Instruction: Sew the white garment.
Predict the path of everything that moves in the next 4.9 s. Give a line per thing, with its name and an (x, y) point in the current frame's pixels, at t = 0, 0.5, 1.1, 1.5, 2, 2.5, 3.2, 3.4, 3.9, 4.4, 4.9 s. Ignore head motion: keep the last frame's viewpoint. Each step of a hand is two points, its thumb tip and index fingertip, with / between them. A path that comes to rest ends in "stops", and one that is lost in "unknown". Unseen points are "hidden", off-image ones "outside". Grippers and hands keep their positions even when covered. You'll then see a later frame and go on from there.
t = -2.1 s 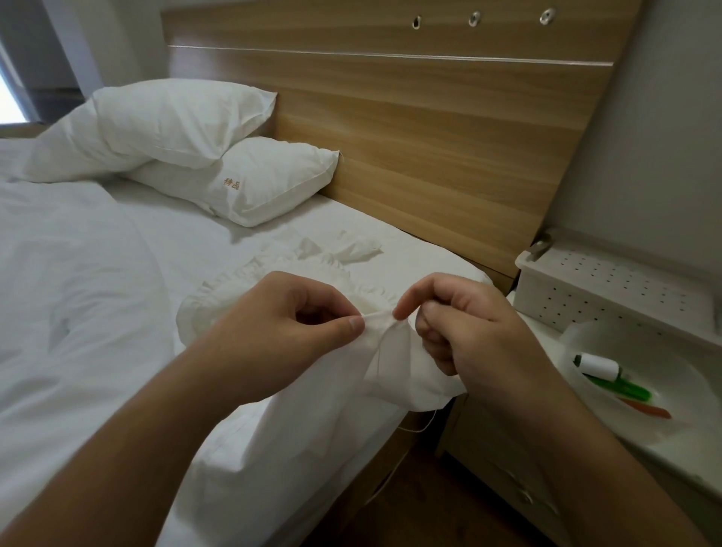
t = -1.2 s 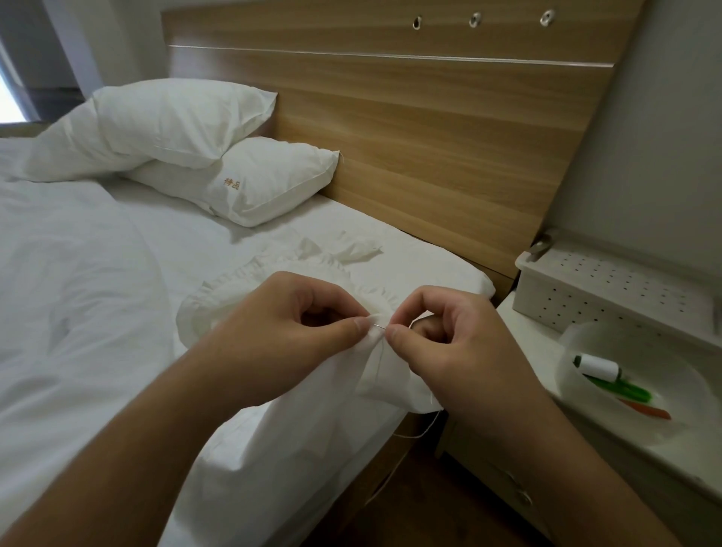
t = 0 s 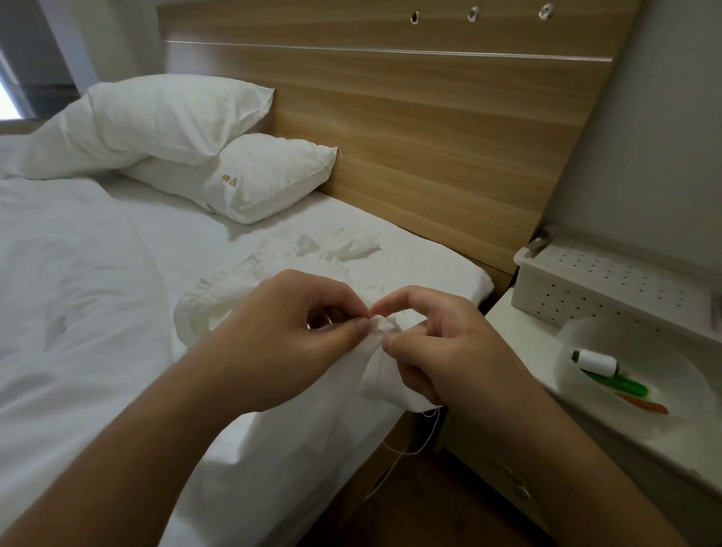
sewing needle with white thread: (382, 332) (382, 333) (383, 335) (384, 340) (388, 342) (393, 340) (395, 323) (395, 324) (377, 314) (373, 318) (390, 317)
left hand: (364, 321)/(377, 333) (367, 323)/(375, 337) (367, 325)/(371, 338) (367, 328)/(368, 342) (374, 330)/(375, 345) (384, 331)/(383, 345) (378, 317)/(382, 338) (381, 317)/(389, 337) (373, 311)/(382, 333) (374, 318)/(394, 331) (381, 322)/(379, 344)
right hand: (387, 338)/(369, 319) (385, 333)/(380, 333) (383, 332)/(386, 336) (389, 340)/(392, 346) (394, 352)/(393, 351) (387, 346)/(392, 350) (408, 324)/(402, 311) (401, 322)/(397, 308) (399, 321)/(398, 307) (376, 327)/(367, 306) (398, 308)/(392, 307)

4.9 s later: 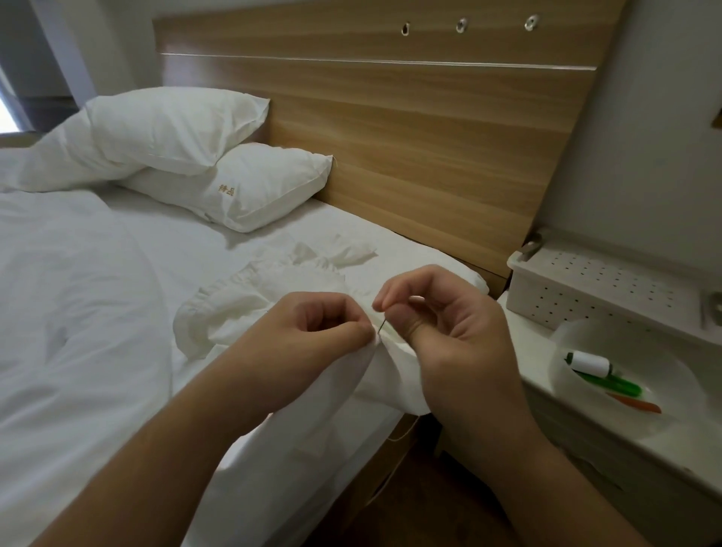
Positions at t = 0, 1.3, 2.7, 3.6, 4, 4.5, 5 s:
sewing needle with white thread: (382, 324) (468, 282) (451, 297) hidden hidden hidden hidden
left hand: (374, 328)/(373, 349) (387, 327)/(386, 340) (376, 328)/(381, 341) (358, 318)/(371, 320) (340, 318)/(361, 313) (356, 313)/(368, 308) (365, 321)/(364, 337)
right hand: (390, 314)/(384, 313) (443, 304)/(436, 291) (419, 295)/(423, 314) (480, 304)/(484, 330) (484, 300)/(480, 298) (384, 319)/(379, 335) (391, 316)/(386, 328)

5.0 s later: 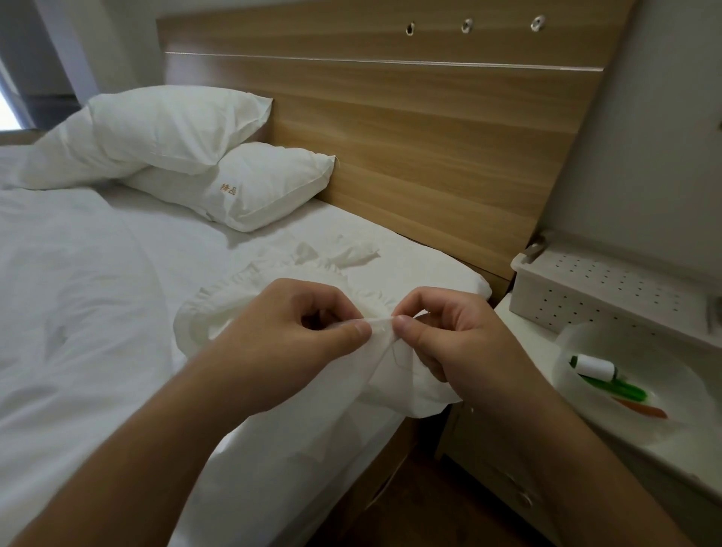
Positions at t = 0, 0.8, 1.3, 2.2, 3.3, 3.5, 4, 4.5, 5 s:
white ruffled garment: (333, 367) (334, 368) (333, 367) (333, 371) (344, 378) (346, 378) (344, 378) stops
sewing needle with white thread: hidden (423, 307) (387, 327) (385, 335) (383, 341) (383, 342) (384, 342) (383, 344) (387, 349)
left hand: (370, 324)/(369, 339) (367, 324)/(372, 340) (364, 320)/(377, 333) (365, 326)/(381, 336) (369, 334)/(374, 350) (371, 335)/(376, 349) (370, 333)/(374, 346) (368, 333)/(371, 348) (375, 339)/(373, 353)
right hand: (396, 319)/(391, 330) (401, 316)/(393, 305) (396, 329)/(399, 337) (392, 334)/(379, 305) (389, 340)/(396, 347) (389, 338)/(396, 345) (389, 338)/(386, 346) (390, 344)/(390, 352) (393, 351)/(389, 357)

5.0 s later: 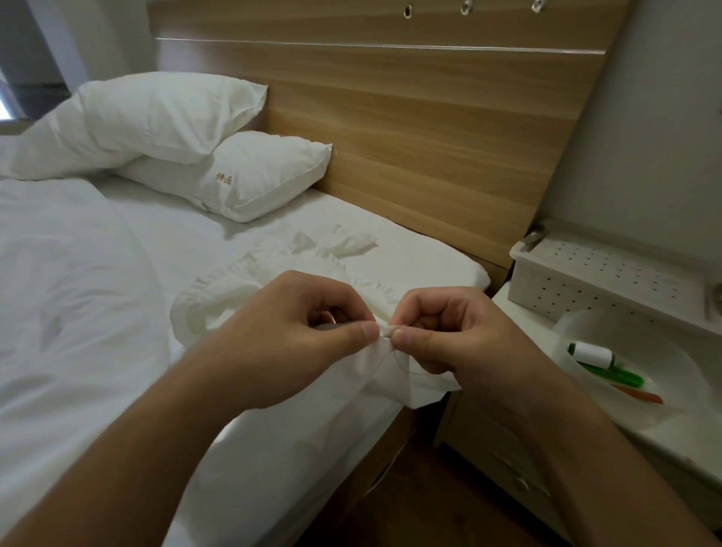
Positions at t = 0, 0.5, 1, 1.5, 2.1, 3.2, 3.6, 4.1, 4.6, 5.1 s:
sewing needle with white thread: (386, 335) (386, 331) (391, 331) (389, 315) (377, 310) (384, 318) (412, 308) (442, 297) (469, 287) hidden
left hand: (373, 326)/(372, 340) (375, 324)/(374, 332) (380, 326)/(388, 335) (377, 309)/(380, 330) (368, 306)/(380, 328) (377, 319)/(375, 342) (355, 320)/(361, 338) (380, 315)/(389, 317) (376, 321)/(380, 337) (379, 322)/(382, 340)
right hand: (391, 337)/(388, 343) (389, 331)/(378, 329) (391, 324)/(379, 309) (403, 320)/(392, 314) (395, 319)/(386, 303) (393, 305)/(388, 305) (456, 251)/(453, 256) (390, 316)/(400, 324) (449, 304)/(441, 283) (392, 321)/(400, 330)

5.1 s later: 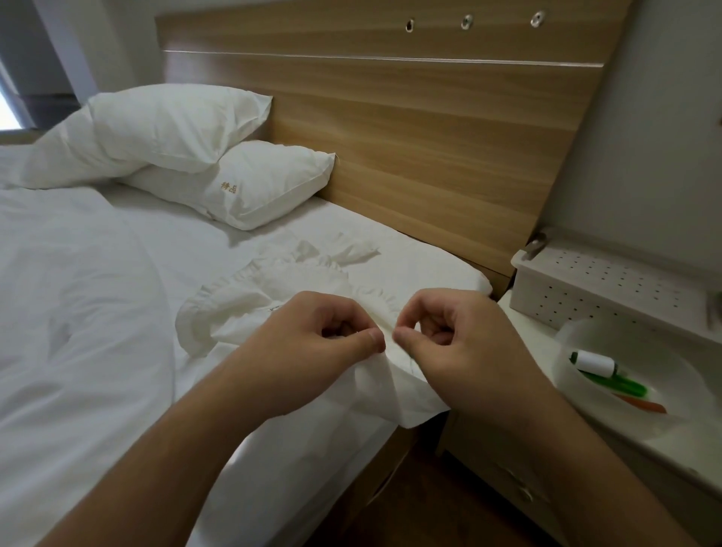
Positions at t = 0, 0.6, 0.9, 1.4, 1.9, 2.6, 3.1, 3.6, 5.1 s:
left hand: (381, 332)/(384, 349) (379, 331)/(382, 351) (378, 331)/(381, 350) (380, 330)/(383, 349) (369, 331)/(382, 325) (374, 333)/(380, 311) (367, 331)/(365, 347) (381, 332)/(379, 346) (370, 326)/(378, 337)
right hand: (394, 330)/(402, 339) (387, 333)/(393, 343) (427, 324)/(428, 330) (390, 336)/(398, 347) (419, 322)/(420, 333) (378, 326)/(365, 331) (394, 321)/(396, 327) (391, 325)/(396, 329) (392, 331)/(384, 308)

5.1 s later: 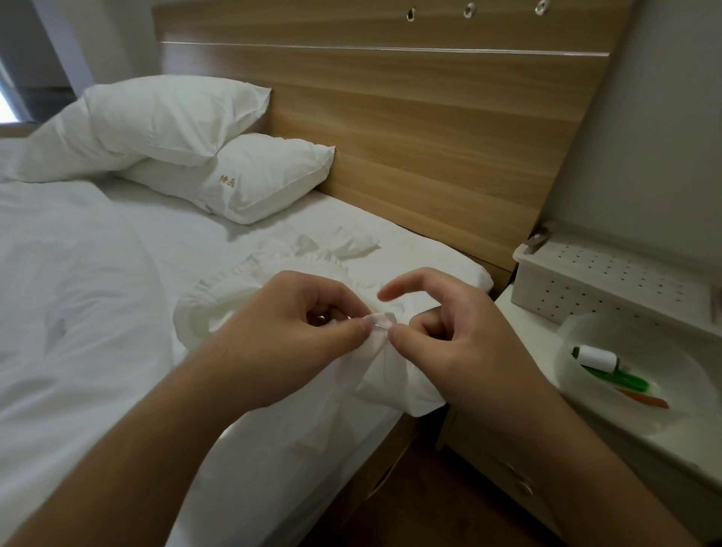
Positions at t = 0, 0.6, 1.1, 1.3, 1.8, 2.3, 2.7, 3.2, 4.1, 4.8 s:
sewing needle with white thread: (381, 328) (382, 333) (382, 334) (380, 335) (384, 335) (386, 339) (387, 339) (385, 328) (376, 307) (364, 306)
left hand: (370, 319)/(379, 331) (365, 325)/(370, 340) (367, 328)/(370, 343) (368, 328)/(372, 343) (364, 327)/(365, 341) (369, 330)/(367, 344) (378, 333)/(371, 343) (383, 320)/(383, 331) (369, 308)/(378, 326) (374, 312)/(381, 331)
right hand: (392, 324)/(384, 301) (388, 326)/(389, 338) (389, 333)/(397, 344) (386, 332)/(392, 342) (391, 333)/(392, 347) (390, 341)/(390, 350) (392, 344)/(385, 352) (383, 324)/(375, 311) (401, 313)/(395, 327) (381, 317)/(369, 290)

